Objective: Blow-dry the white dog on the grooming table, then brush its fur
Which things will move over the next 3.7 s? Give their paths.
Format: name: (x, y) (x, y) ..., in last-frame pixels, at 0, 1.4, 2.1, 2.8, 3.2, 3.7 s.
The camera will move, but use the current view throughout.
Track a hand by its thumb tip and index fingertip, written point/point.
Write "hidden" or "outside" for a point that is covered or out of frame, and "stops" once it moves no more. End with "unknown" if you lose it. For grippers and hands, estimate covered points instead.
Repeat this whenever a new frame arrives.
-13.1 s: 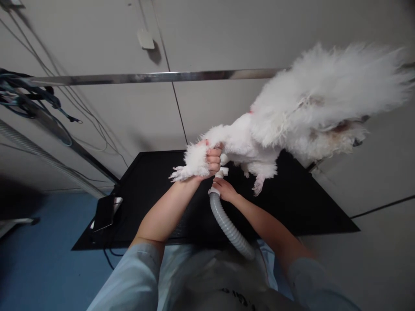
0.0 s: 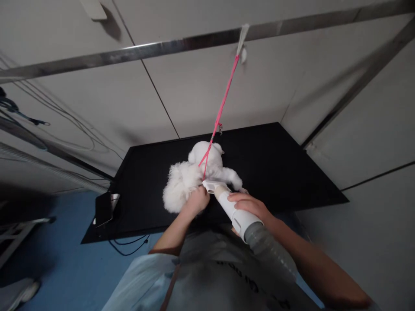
white fluffy dog: (198, 171) (179, 176) (172, 178) (175, 180) stops
white dryer nozzle with gray hose: (233, 207) (193, 222) (201, 226) (209, 230) (204, 239) (207, 239)
left hand: (210, 189)/(212, 192) (192, 188)/(198, 195) (178, 188)/(189, 191) (195, 188)/(203, 195) (199, 190)/(202, 195) (203, 193)/(204, 198)
right hand: (234, 221)/(234, 209) (198, 236)/(191, 224) unknown

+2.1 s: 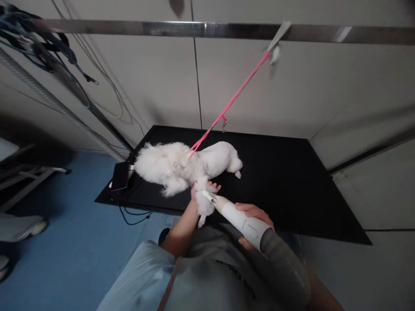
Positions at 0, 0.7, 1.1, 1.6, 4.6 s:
white fluffy dog: (195, 166) (196, 169) (194, 168) (196, 168) (183, 155)
white dryer nozzle with gray hose: (224, 223) (231, 230) (224, 237) (224, 237) (232, 191)
left hand: (198, 178)/(208, 184) (212, 183)/(220, 191) (215, 185)/(219, 191) (218, 189)/(219, 194) (226, 159)/(228, 157)

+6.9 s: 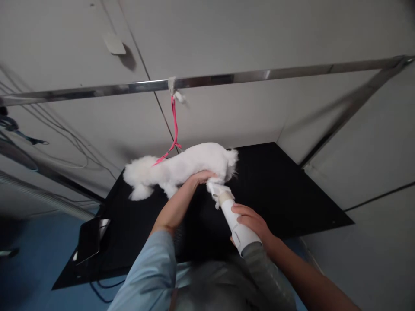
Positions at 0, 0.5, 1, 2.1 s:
white fluffy dog: hidden (210, 167) (209, 169) (217, 159)
white dryer nozzle with gray hose: (235, 218) (253, 232) (237, 250) (233, 256)
right hand: (234, 233)/(236, 221) (251, 252)/(255, 239) (240, 267)/(241, 254) (234, 272)/(230, 267)

